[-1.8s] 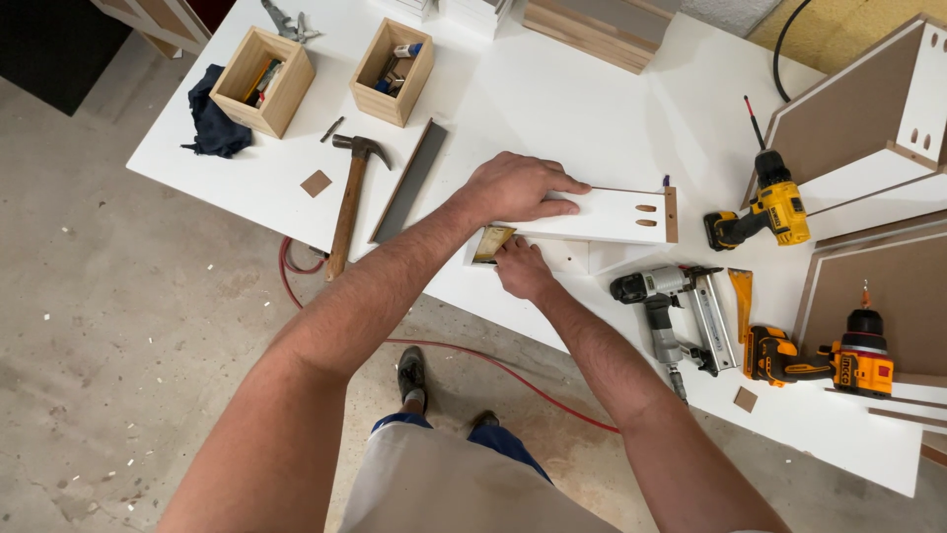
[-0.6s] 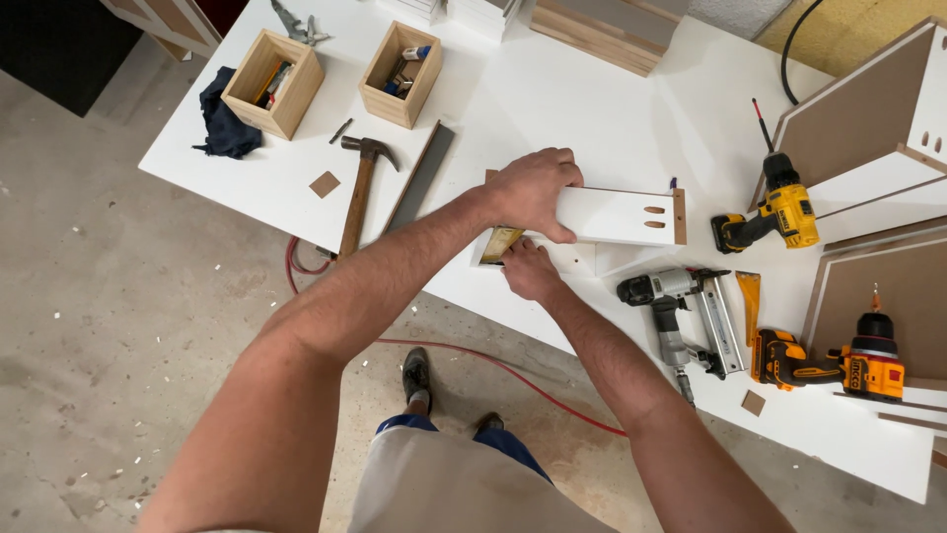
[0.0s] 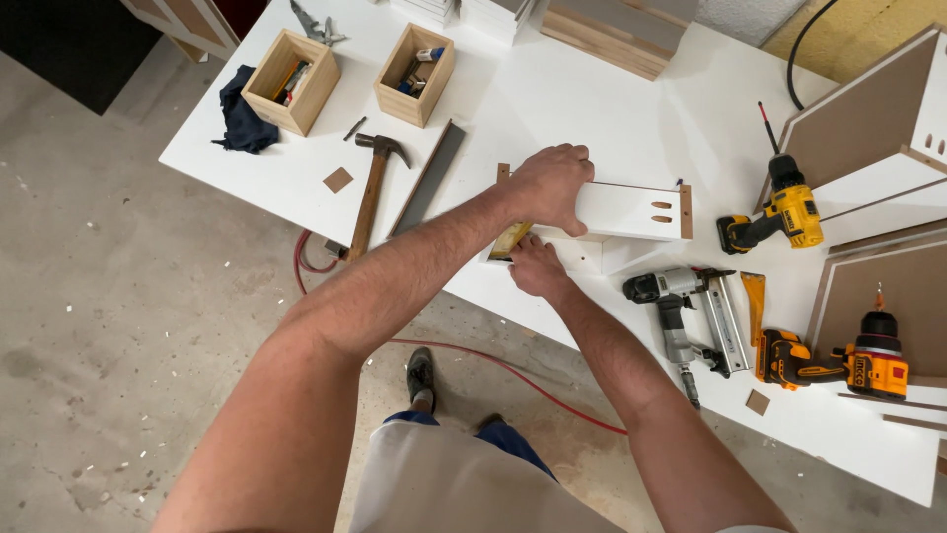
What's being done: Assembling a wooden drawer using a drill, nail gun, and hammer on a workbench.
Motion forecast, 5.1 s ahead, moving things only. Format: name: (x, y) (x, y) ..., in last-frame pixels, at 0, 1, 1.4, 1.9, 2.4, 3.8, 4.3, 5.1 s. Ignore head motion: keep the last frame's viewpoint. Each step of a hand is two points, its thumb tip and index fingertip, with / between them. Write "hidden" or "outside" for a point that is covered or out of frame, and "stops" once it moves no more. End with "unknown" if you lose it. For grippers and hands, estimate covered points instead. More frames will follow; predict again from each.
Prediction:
white wooden drawer: (595, 219) (588, 216) (583, 216) (575, 221) (577, 227) (549, 261) stops
yellow try square: (509, 241) (507, 288) (649, 366) (681, 203) (622, 180) (627, 173) stops
silver pneumatic nail gun: (678, 311) (678, 311) (678, 311) (678, 311) (678, 311) (638, 240) (626, 231) (619, 222)
left hand: (578, 234)/(585, 189) (576, 233)/(584, 184) (569, 233)/(586, 183) (544, 234)/(577, 195) (544, 236)/(574, 199) (522, 301)/(540, 285) (528, 290)/(543, 282) (532, 287)/(548, 275)
right hand: (509, 267)/(512, 250) (516, 293)/(518, 293) (585, 386)/(586, 381) (634, 285)/(654, 264) (615, 235)/(624, 215) (651, 252)/(704, 255) (638, 238)/(687, 238) (634, 229)/(659, 240)

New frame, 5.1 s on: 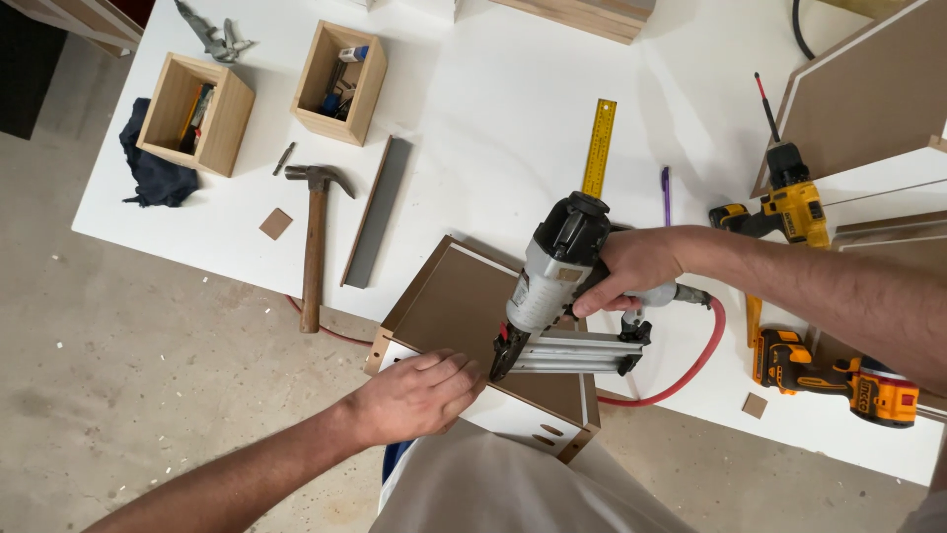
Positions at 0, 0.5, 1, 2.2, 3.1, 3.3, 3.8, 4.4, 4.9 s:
white wooden drawer: (482, 346) (484, 347) (507, 308) (510, 282) (511, 332) (514, 334) (507, 328) (512, 333) (504, 332)
silver pneumatic nail gun: (565, 293) (570, 293) (791, 290) (689, 412) (582, 366) (587, 365) (577, 350) (614, 357) (605, 334)
left hand: (466, 393)/(484, 375) (468, 397)/(485, 377) (470, 332)/(511, 283) (505, 260)/(496, 242) (548, 335)/(505, 245) (554, 355)/(519, 246) (543, 346)/(512, 251) (549, 347)/(517, 254) (566, 319)/(536, 231)
right hand: (577, 316)/(608, 324) (580, 318)/(636, 304) (767, 303)/(762, 350) (675, 453)/(680, 437) (584, 396)/(583, 420) (580, 391)/(573, 421) (574, 377)/(559, 406) (613, 381)/(592, 409) (603, 361)/(586, 391)

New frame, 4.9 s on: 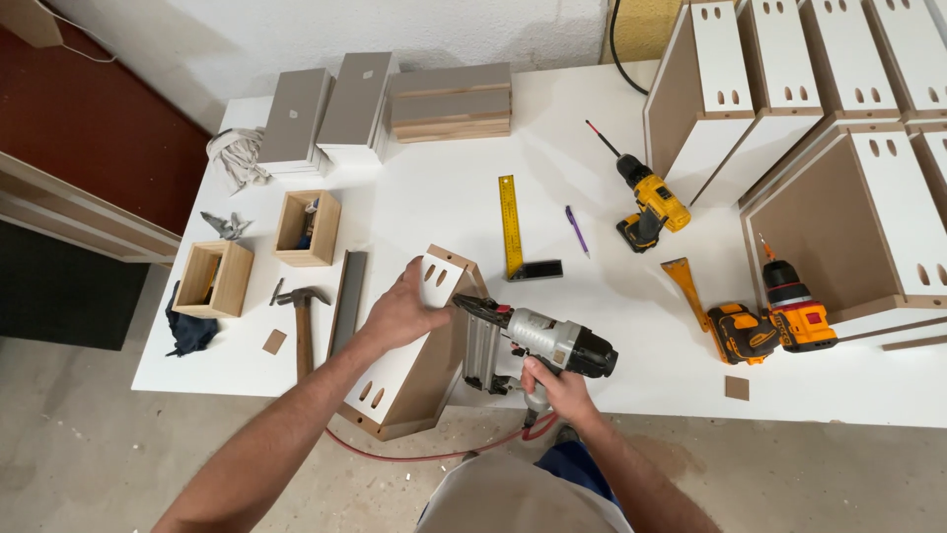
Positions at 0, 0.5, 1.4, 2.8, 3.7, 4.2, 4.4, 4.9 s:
silver pneumatic nail gun: (536, 341) (534, 338) (498, 426) (496, 419) (499, 449) (492, 446) (496, 445) (572, 386)
left hand: (453, 316)/(423, 264) (454, 312)/(419, 262) (397, 400)/(390, 333) (391, 398)/(389, 338) (407, 384)/(393, 330) (409, 386)/(396, 334) (411, 385)/(389, 332) (404, 387)/(394, 335)
right hand: (526, 357)/(525, 391) (521, 353)/(522, 389) (496, 440)/(501, 461) (491, 435)/(508, 412) (495, 474)/(503, 439) (495, 460)/(497, 431) (493, 459)/(494, 434) (587, 435)/(592, 400)

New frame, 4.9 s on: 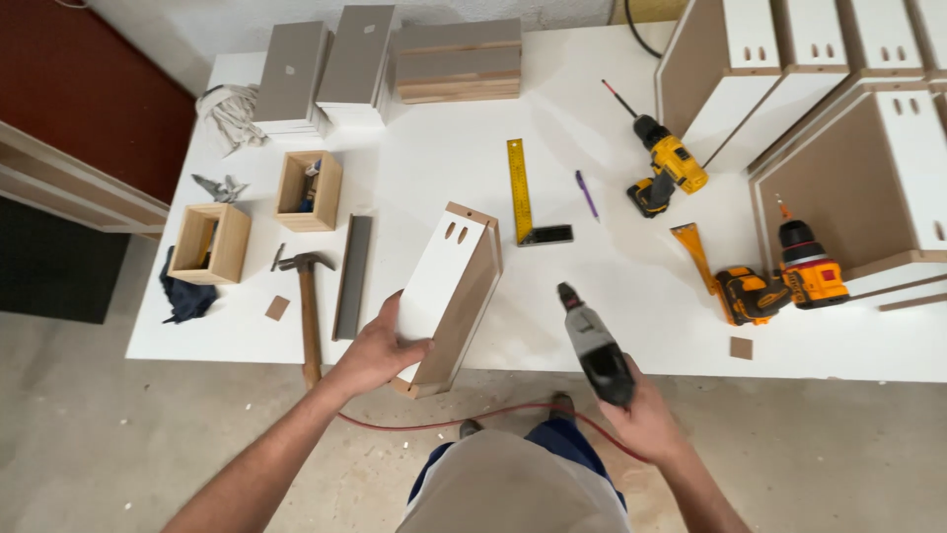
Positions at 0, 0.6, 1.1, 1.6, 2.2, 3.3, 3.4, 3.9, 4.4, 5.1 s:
white wooden drawer: (445, 299) (438, 303) (439, 302) (420, 302) (440, 284) (419, 283) (429, 262) (466, 265) stops
silver pneumatic nail gun: (593, 343) (614, 299) stops
grey L-shaped marking guide: (352, 277) (352, 277) (352, 277) (352, 277) (352, 277) (352, 277) (352, 277) (364, 273) (396, 290) (433, 265)
left hand: (429, 343)/(414, 293) (434, 353)/(414, 303) (402, 401)/(417, 365) (429, 277)/(428, 277) (430, 249)/(433, 261) (358, 347)/(358, 354) (345, 326)/(338, 330) (356, 267)/(353, 267) (388, 272)/(393, 270) (419, 244)/(415, 256)
right hand: (602, 393)/(606, 360) (604, 332)/(612, 303) (475, 403)/(473, 377) (438, 285)/(448, 288) (453, 248)/(462, 264) (454, 302)/(419, 257) (419, 293)/(426, 229) (470, 218)/(482, 228) (469, 229)/(475, 237) (588, 207)/(596, 209)

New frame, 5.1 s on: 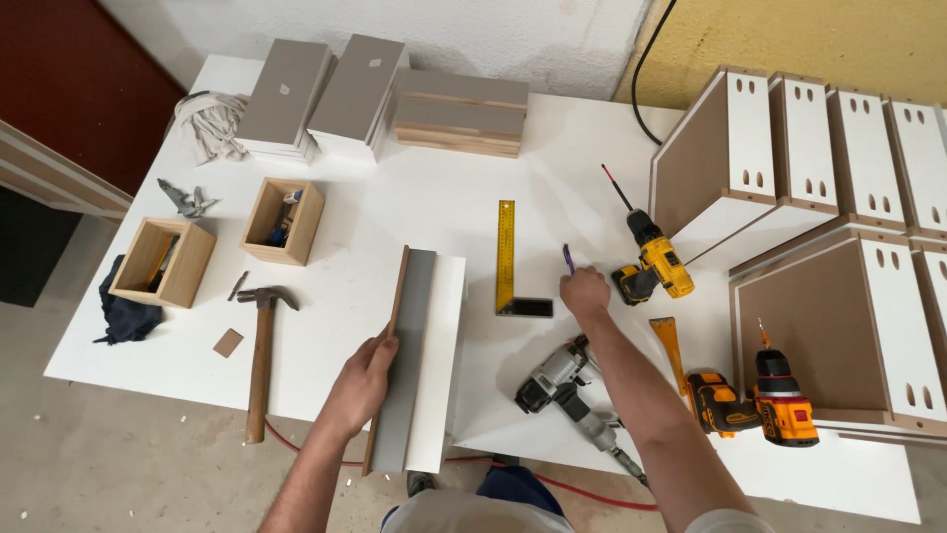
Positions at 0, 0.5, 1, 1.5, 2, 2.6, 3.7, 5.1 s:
grey L-shaped marking guide: (401, 360) (389, 366) (377, 379) (377, 380) (367, 396) (365, 394) (343, 411) (330, 383)
purple pen: (570, 262) (553, 304) (463, 379) (467, 374) (472, 310) (475, 278) (453, 419) (485, 326)
left hand: (389, 335)/(384, 335) (383, 330)/(392, 319) (388, 338)/(394, 320) (409, 356)/(395, 316) (409, 359)/(398, 318) (405, 363)/(396, 316) (407, 358)/(395, 308) (340, 365)/(334, 350)
right hand: (571, 279)/(579, 282) (545, 297)/(531, 289) (415, 394)/(455, 354) (413, 395)/(458, 349) (464, 291)/(456, 286) (458, 274)/(457, 269) (434, 412)/(429, 404) (444, 343)/(449, 337)

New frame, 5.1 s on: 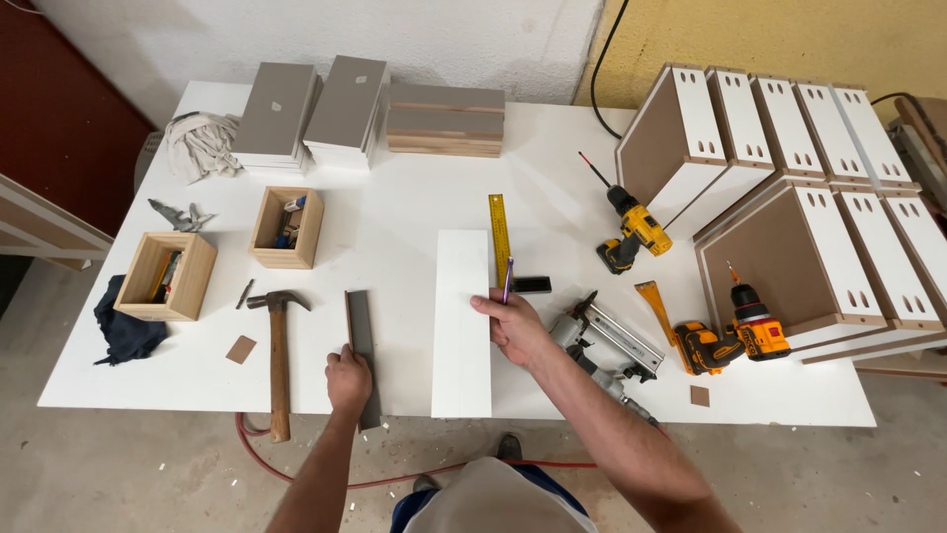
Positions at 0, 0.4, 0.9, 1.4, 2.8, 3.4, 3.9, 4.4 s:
white wooden drawer: (463, 323) (442, 240) (448, 299) (456, 284) (460, 319) stops
grey L-shaped marking guide: (363, 358) (351, 353) (351, 353) (351, 353) (436, 310) (443, 304) (436, 307) (427, 312)
purple pen: (507, 281) (503, 355) (517, 333) (512, 270) (497, 318) (496, 313) (534, 290) (477, 228)
left hand: (356, 358)/(346, 346) (355, 221)/(398, 236) (438, 248)/(408, 248) (434, 403)/(423, 363) (422, 304)/(413, 287) (435, 311)/(417, 289) (437, 318)/(406, 283) (436, 316)/(413, 280)
right hand: (471, 302)/(473, 299) (477, 356)/(474, 339) (493, 358)/(519, 348) (464, 282)/(462, 278) (479, 317)/(472, 328) (479, 314)/(473, 322) (517, 281)/(501, 284) (459, 224)/(456, 227)

